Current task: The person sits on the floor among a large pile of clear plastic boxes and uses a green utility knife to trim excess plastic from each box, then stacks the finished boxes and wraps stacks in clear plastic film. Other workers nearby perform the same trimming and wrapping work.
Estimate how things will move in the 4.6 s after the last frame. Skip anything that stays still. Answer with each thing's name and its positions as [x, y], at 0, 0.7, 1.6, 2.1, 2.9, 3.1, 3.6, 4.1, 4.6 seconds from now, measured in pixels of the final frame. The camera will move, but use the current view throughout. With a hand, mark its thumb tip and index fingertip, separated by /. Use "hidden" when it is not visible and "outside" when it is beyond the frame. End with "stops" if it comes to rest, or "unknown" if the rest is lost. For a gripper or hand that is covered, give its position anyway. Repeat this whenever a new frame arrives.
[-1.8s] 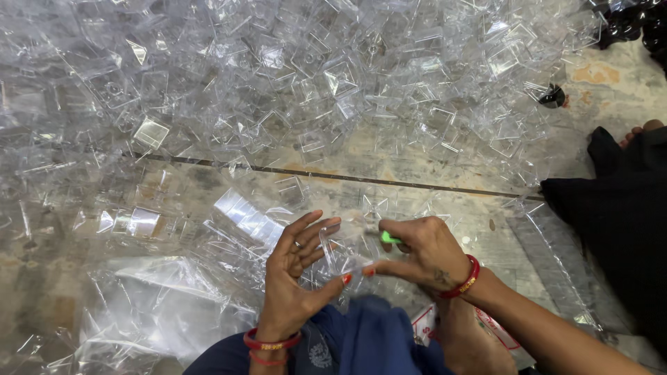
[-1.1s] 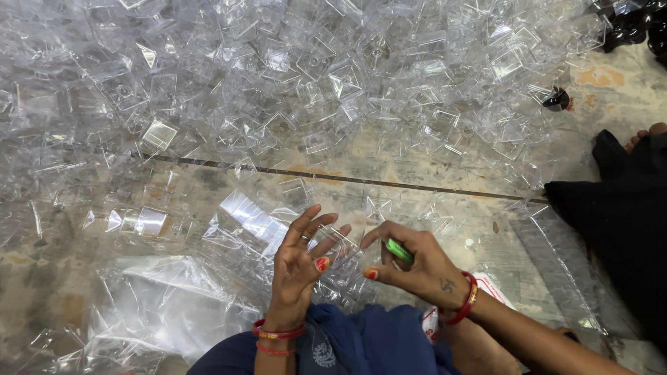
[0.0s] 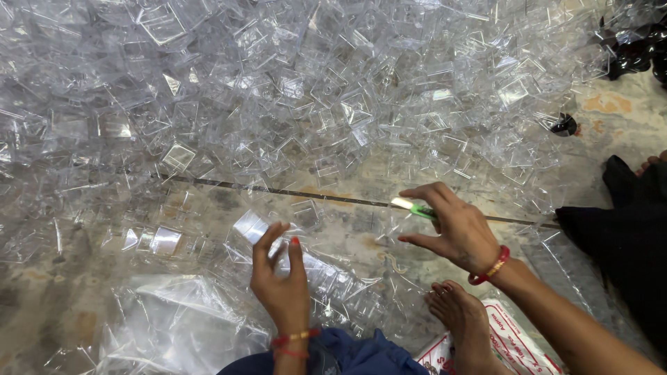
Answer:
green utility knife: [420, 210] [415, 219] [414, 259] [415, 266] [416, 269] [422, 266] [406, 281] [407, 290] [410, 287]
clear plastic box: [304, 216] [315, 221] [363, 266] [359, 285] [368, 298] [375, 295] [348, 283] [348, 292] [342, 287]
left hand: [299, 244]/[280, 223] [325, 241]/[301, 209] [369, 282]/[341, 241] [364, 281]/[351, 252] [389, 325]/[360, 264] [393, 339]/[366, 259] [321, 296]/[335, 243] [328, 300]/[346, 251] [331, 299]/[345, 251]
right hand: [402, 240]/[404, 194] [392, 235]/[399, 206] [386, 271]/[379, 266] [386, 281]/[383, 276] [385, 283]/[382, 281] [393, 275]/[386, 268] [382, 307]/[396, 297] [384, 309]/[425, 309] [384, 301]/[417, 310]

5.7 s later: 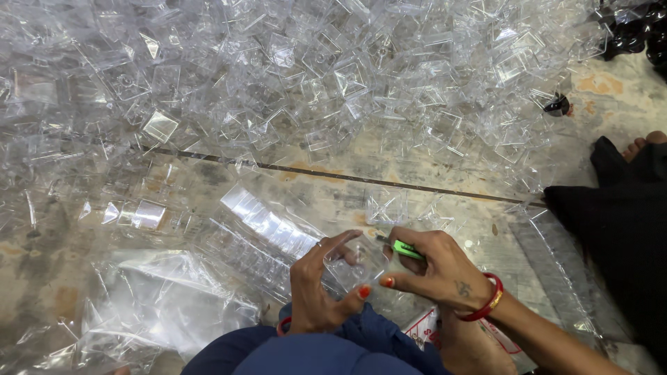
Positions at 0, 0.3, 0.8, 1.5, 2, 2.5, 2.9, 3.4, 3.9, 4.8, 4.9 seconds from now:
green utility knife: [405, 249] [401, 253] [410, 265] [424, 203] [417, 192] [413, 269] [408, 268] [427, 246] [405, 258] [406, 255] [405, 261]
clear plastic box: [355, 264] [364, 280] [377, 275] [385, 226] [393, 206] stops
clear plastic box: hidden hidden hidden hidden hidden hidden [282, 143] [303, 243] [347, 253] [357, 259] [355, 256]
left hand: [371, 284]/[355, 228] [376, 297]/[369, 247] [383, 297]/[368, 251] [335, 271]/[357, 240] [334, 256]/[348, 224] [307, 208]/[304, 200] [325, 188]/[305, 146] [322, 259]/[295, 216] [356, 276]/[336, 224] [382, 285]/[343, 227] [373, 277]/[340, 225]
right hand: [381, 283]/[395, 260] [393, 303]/[406, 257] [399, 298]/[426, 269] [397, 242]/[401, 190] [394, 223]/[402, 174] [403, 276]/[396, 254] [397, 275]/[392, 256] [407, 250]/[393, 228] [379, 278]/[377, 258] [374, 272]/[388, 250] [372, 276]/[388, 253]

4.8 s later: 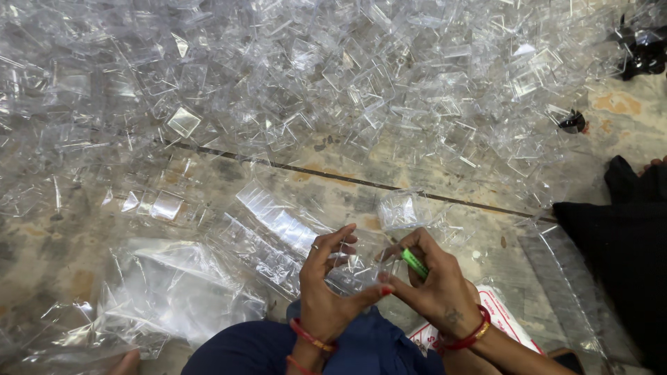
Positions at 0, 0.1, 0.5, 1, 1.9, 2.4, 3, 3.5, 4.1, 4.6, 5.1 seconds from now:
green utility knife: [413, 261] [411, 266] [419, 265] [401, 267] [435, 254] [447, 230] [437, 211] [427, 287] [415, 288] [429, 271] [389, 252]
clear plastic box: [363, 262] [361, 259] [353, 262] [353, 265] [380, 260] [433, 238] [422, 212] stops
clear plastic box: hidden hidden hidden hidden hidden hidden hidden hidden [256, 158] [278, 244] [355, 257]
left hand: [387, 289]/[352, 229] [379, 280]/[349, 227] [357, 275]/[342, 229] [347, 272]/[333, 221] [363, 283]/[341, 223] [380, 289]/[342, 220] [316, 247]/[322, 221] [301, 191]/[294, 178] [276, 167]/[273, 167] [286, 237]/[280, 232] [342, 260]/[352, 242]
right hand: [379, 276]/[394, 255] [377, 280]/[395, 258] [380, 288]/[394, 257] [380, 301]/[405, 274] [398, 285]/[403, 243] [422, 267]/[419, 208] [423, 240]/[431, 185] [409, 289]/[428, 293] [404, 295]/[416, 292] [410, 277]/[418, 274] [382, 263]/[368, 234]

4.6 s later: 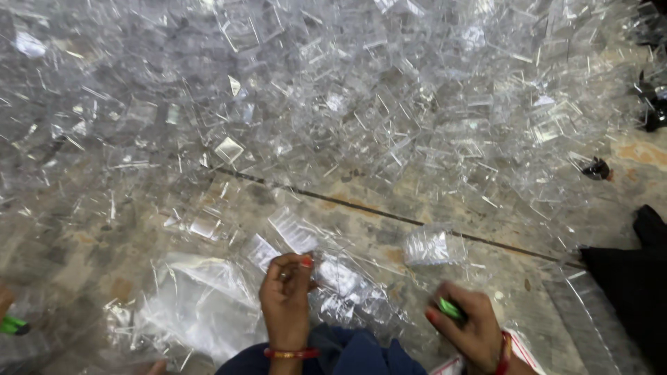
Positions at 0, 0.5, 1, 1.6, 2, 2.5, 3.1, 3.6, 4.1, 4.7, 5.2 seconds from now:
green utility knife: [448, 308] [408, 284] [421, 277] [410, 266] [387, 265] [384, 285] [390, 280] [397, 278] [399, 283] [391, 288] [406, 281]
clear plastic box: [299, 268] [374, 286] [355, 270] [348, 273] [341, 268] [347, 277] [347, 283] [348, 284] [353, 285] [369, 291] [376, 296]
left hand: [307, 262]/[302, 256] [360, 289]/[371, 272] [359, 284]/[364, 267] [345, 274]/[354, 255] [346, 277]/[354, 251] [354, 287]/[364, 253] [361, 292]/[365, 253] [365, 295]/[367, 253] [368, 301]/[369, 257] [377, 307]/[380, 280] [381, 315]/[383, 289]
right hand: [428, 313]/[436, 311] [401, 296]/[387, 265] [410, 289]/[403, 264] [389, 276]/[379, 261] [396, 268]/[393, 267] [369, 291]/[379, 300] [373, 298]/[402, 299] [379, 296]/[405, 294] [383, 298]/[412, 302] [384, 300]/[380, 268] [395, 287]/[387, 264]

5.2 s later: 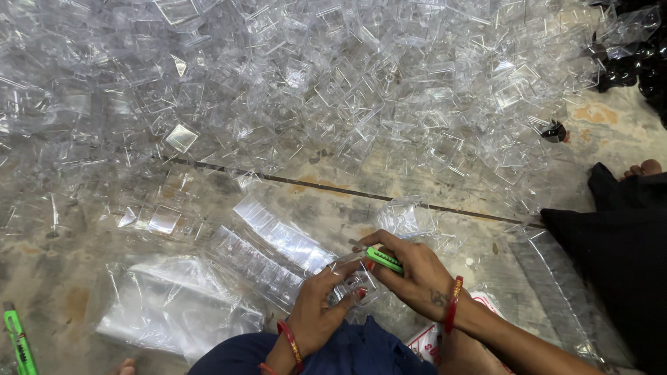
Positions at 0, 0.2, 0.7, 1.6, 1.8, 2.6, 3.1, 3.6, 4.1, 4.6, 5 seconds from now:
green utility knife: [382, 258] [402, 237] [444, 189] [409, 286] [410, 284] [378, 232] [399, 251] [394, 262] [388, 279] [485, 220] [480, 226]
clear plastic box: [352, 278] [379, 248] [430, 213] [426, 218] [426, 218] [426, 218] [426, 218] [426, 218] [426, 218] hidden hidden
clear plastic box: hidden hidden hidden hidden [243, 160] [342, 257] [353, 258] [346, 265] [365, 286] [453, 230] [459, 236]
left hand: [361, 294]/[362, 268] [363, 295]/[350, 247] [349, 278]/[333, 234] [281, 189]/[268, 168] [280, 184]/[270, 174] [327, 270]/[325, 245] [342, 268]/[339, 244] [363, 275]/[349, 230] [375, 319]/[354, 232] [325, 256]/[306, 224] [311, 234]/[297, 216]
right hand: [372, 266]/[363, 243] [393, 244]/[379, 219] [436, 197]/[424, 176] [405, 288]/[403, 279] [402, 290]/[402, 280] [380, 247]/[369, 241] [372, 270]/[386, 270] [368, 287]/[387, 274] [376, 314]/[376, 268] [458, 230]/[484, 204] [451, 245]/[476, 212]

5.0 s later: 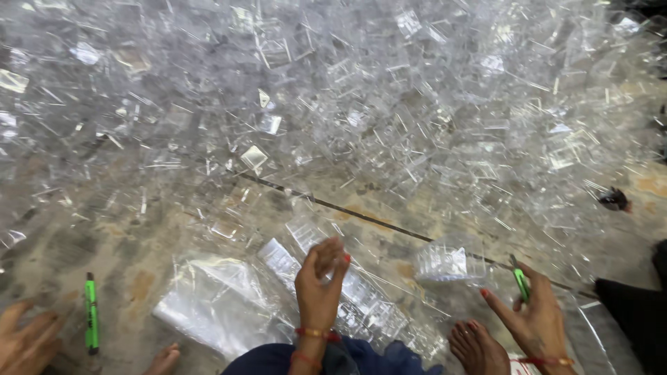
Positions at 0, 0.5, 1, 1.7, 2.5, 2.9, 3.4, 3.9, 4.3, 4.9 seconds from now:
green utility knife: [520, 283] [558, 295] [440, 298] [444, 302] [448, 311] [443, 304] [415, 308] [417, 326] [459, 338] [553, 261]
clear plastic box: hidden [279, 194] [354, 272] [402, 304] [410, 296] [383, 278] [393, 286] [398, 292] [389, 287] [505, 254]
left hand: [345, 259]/[334, 240] [290, 201]/[290, 190] [351, 271]/[358, 260] [401, 326]/[396, 272] [392, 309]/[397, 270] [367, 279]/[373, 259] [380, 290]/[377, 269] [401, 315]/[382, 266] [395, 308]/[372, 261] [304, 288]/[335, 238]
right hand: [487, 298]/[517, 267] [535, 286]/[553, 271] [419, 310]/[417, 277] [426, 313]/[413, 290] [430, 319]/[416, 301] [445, 303]/[424, 301] [420, 316]/[419, 304] [427, 329]/[425, 330] [454, 322]/[468, 345] [493, 291]/[501, 232]

